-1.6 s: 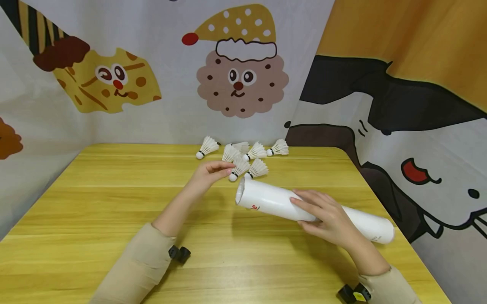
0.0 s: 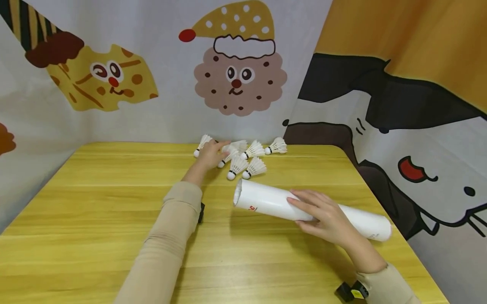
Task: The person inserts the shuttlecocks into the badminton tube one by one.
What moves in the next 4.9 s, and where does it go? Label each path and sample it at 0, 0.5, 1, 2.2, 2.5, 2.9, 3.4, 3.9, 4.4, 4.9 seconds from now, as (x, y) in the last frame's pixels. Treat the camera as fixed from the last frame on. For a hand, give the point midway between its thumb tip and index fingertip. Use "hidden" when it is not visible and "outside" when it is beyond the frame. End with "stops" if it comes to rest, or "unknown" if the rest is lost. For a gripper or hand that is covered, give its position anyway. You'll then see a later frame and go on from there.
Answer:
white feather shuttlecock: (228, 155) (226, 159) (223, 161) (229, 156) (232, 158) (230, 164) (235, 173) (240, 180) (240, 182) (242, 184)
left hand: (230, 147) (228, 149) (224, 150) (223, 156) (222, 159) (214, 164) (215, 174) (226, 182) (234, 188) (239, 194)

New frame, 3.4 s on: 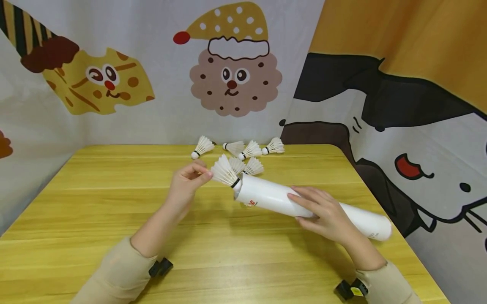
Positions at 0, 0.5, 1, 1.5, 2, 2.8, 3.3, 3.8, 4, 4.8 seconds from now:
white feather shuttlecock: (226, 172) (232, 179) (234, 181) (236, 184) (238, 185) hidden hidden hidden hidden hidden
left hand: (210, 174) (222, 183) (230, 189) (235, 194) (239, 197) (240, 194) (230, 169) (230, 157) stops

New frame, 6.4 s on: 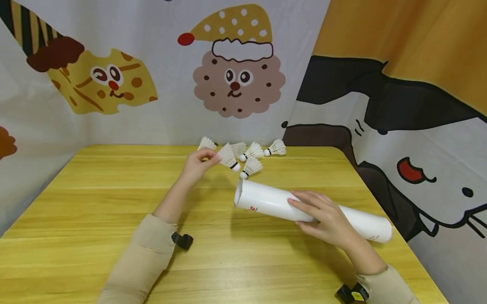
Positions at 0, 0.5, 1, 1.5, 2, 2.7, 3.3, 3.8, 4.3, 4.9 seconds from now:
white feather shuttlecock: (228, 157) (227, 163) (229, 174) (237, 181) (240, 183) (242, 186) hidden hidden hidden hidden
left hand: (220, 158) (215, 165) (216, 179) (228, 188) (239, 194) (242, 198) (244, 201) (244, 201) (230, 172) (214, 148)

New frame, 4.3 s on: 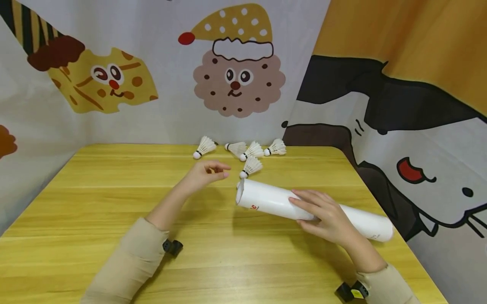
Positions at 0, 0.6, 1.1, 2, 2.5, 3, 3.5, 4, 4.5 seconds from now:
left hand: (230, 172) (214, 148) (211, 143) (212, 141) (208, 145) (203, 146) (200, 149) (202, 148) (207, 144)

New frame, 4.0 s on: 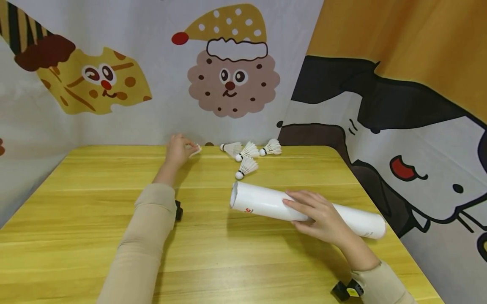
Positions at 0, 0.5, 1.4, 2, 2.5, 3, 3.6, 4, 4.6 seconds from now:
white feather shuttlecock: (195, 149) (201, 148) (211, 158) (225, 174) (231, 181) (235, 185) (236, 188) hidden hidden
left hand: (197, 148) (203, 145) (201, 155) (214, 172) (224, 182) (232, 193) (237, 198) (242, 199) (241, 186)

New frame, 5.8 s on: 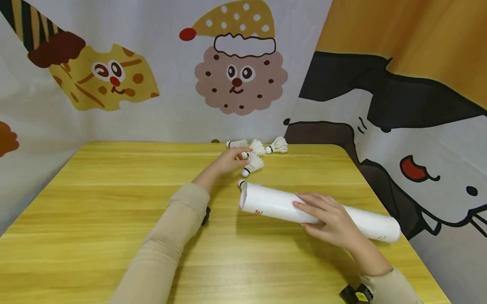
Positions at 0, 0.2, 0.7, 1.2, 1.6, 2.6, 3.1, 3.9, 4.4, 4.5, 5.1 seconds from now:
white feather shuttlecock: (253, 165) (253, 165) (252, 165) (244, 165) (242, 159) (237, 156) (235, 172) (246, 183) (247, 185) (247, 185) hidden
left hand: (252, 156) (253, 156) (254, 159) (244, 158) (241, 158) (227, 163) (224, 178) (242, 192) (249, 193) stops

